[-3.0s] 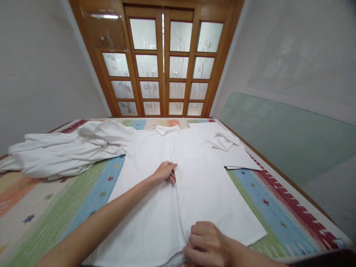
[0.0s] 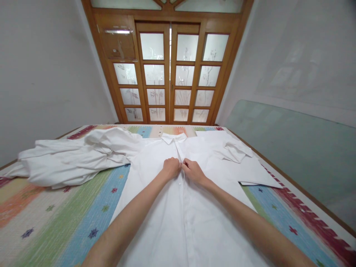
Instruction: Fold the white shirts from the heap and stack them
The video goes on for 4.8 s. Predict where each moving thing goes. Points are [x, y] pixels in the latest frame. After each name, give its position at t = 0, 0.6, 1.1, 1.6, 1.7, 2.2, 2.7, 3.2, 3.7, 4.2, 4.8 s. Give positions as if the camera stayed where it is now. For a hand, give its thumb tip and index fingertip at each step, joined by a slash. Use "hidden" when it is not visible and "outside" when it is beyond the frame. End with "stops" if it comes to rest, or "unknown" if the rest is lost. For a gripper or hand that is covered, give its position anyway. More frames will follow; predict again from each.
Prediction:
white short-sleeved collared shirt: [181, 194] [181, 195] [180, 198] [181, 198] [181, 198] [182, 199] [183, 199] [184, 200] stops
left hand: [179, 164]/[176, 166] [171, 163]/[170, 158] [169, 185]/[167, 170] [172, 207]/[175, 184] [173, 213]/[177, 186] [173, 216]/[178, 187] [174, 206]/[179, 186] [181, 213]/[182, 187] [183, 216]/[184, 187] [184, 216]/[183, 186] [168, 212]/[172, 188]
right hand: [183, 165]/[183, 169] [181, 170]/[180, 172] [187, 187]/[185, 184] [191, 216]/[187, 209] [187, 231]/[184, 218] [186, 246]/[193, 245] outside/[192, 262] outside outside outside outside

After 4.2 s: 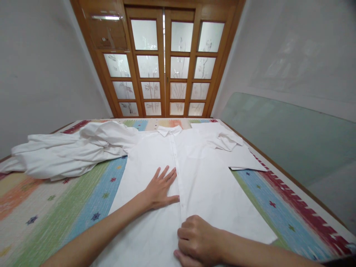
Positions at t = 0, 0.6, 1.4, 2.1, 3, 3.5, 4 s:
white short-sleeved collared shirt: [179, 185] [179, 187] [179, 188] [180, 188] [179, 185] [176, 179] [177, 175]
left hand: [179, 198]/[179, 174] [165, 195]/[168, 175] [143, 210]/[146, 189] [173, 197]/[174, 180] [194, 201]/[189, 169] [194, 212]/[198, 178] [192, 179]/[188, 174]
right hand: [177, 256]/[190, 255] [179, 264]/[186, 259] [212, 206]/[208, 186] [255, 209]/[257, 212] [232, 179]/[231, 173] [191, 153]/[193, 146] [182, 145]/[184, 140]

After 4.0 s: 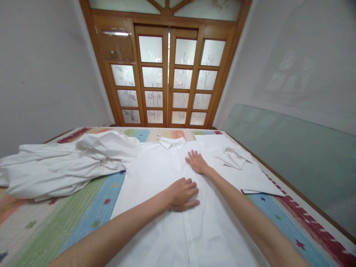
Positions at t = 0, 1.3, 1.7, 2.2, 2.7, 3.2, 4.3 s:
white short-sleeved collared shirt: [180, 196] [177, 187] stops
left hand: [199, 205]/[194, 197] [171, 146]/[172, 145] [171, 145]/[171, 143] [173, 144]/[170, 142] stops
right hand: [186, 160]/[187, 154] [175, 145]/[175, 146] stops

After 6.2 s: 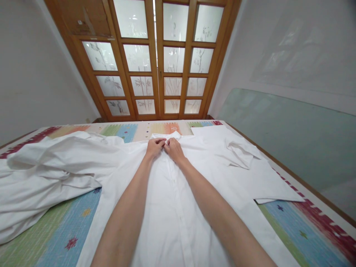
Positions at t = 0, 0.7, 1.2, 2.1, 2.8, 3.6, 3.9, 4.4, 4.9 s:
left hand: [165, 142]/[167, 140] [168, 140]/[167, 140] [168, 141]/[168, 145] [164, 141]/[166, 144] [164, 140]/[165, 142] [166, 142]/[165, 140] [166, 144]/[162, 139] [163, 145]/[163, 138] [159, 139]/[152, 135]

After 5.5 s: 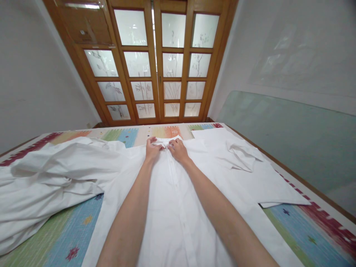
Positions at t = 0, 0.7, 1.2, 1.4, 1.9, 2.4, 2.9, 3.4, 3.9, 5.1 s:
white short-sleeved collared shirt: [175, 199] [175, 200] [175, 201] [176, 200] [178, 201] [176, 201] [176, 202] [178, 209] [177, 216] [179, 211]
left hand: [162, 146]/[157, 138] [163, 145]/[161, 140] [164, 147]/[163, 142] [164, 147]/[163, 142] [167, 150]/[165, 143] [165, 149]/[167, 150] [164, 151]/[169, 151] [162, 157]/[169, 152] [163, 166]/[169, 163] [167, 162]/[169, 162]
right hand: [169, 146]/[169, 144] [168, 146]/[169, 145] [166, 145]/[169, 144] [169, 142]/[170, 145] [171, 143]/[171, 143] [172, 149]/[171, 145] [172, 148]/[170, 148] [172, 156]/[169, 151] [170, 165]/[172, 162] [170, 159]/[170, 160]

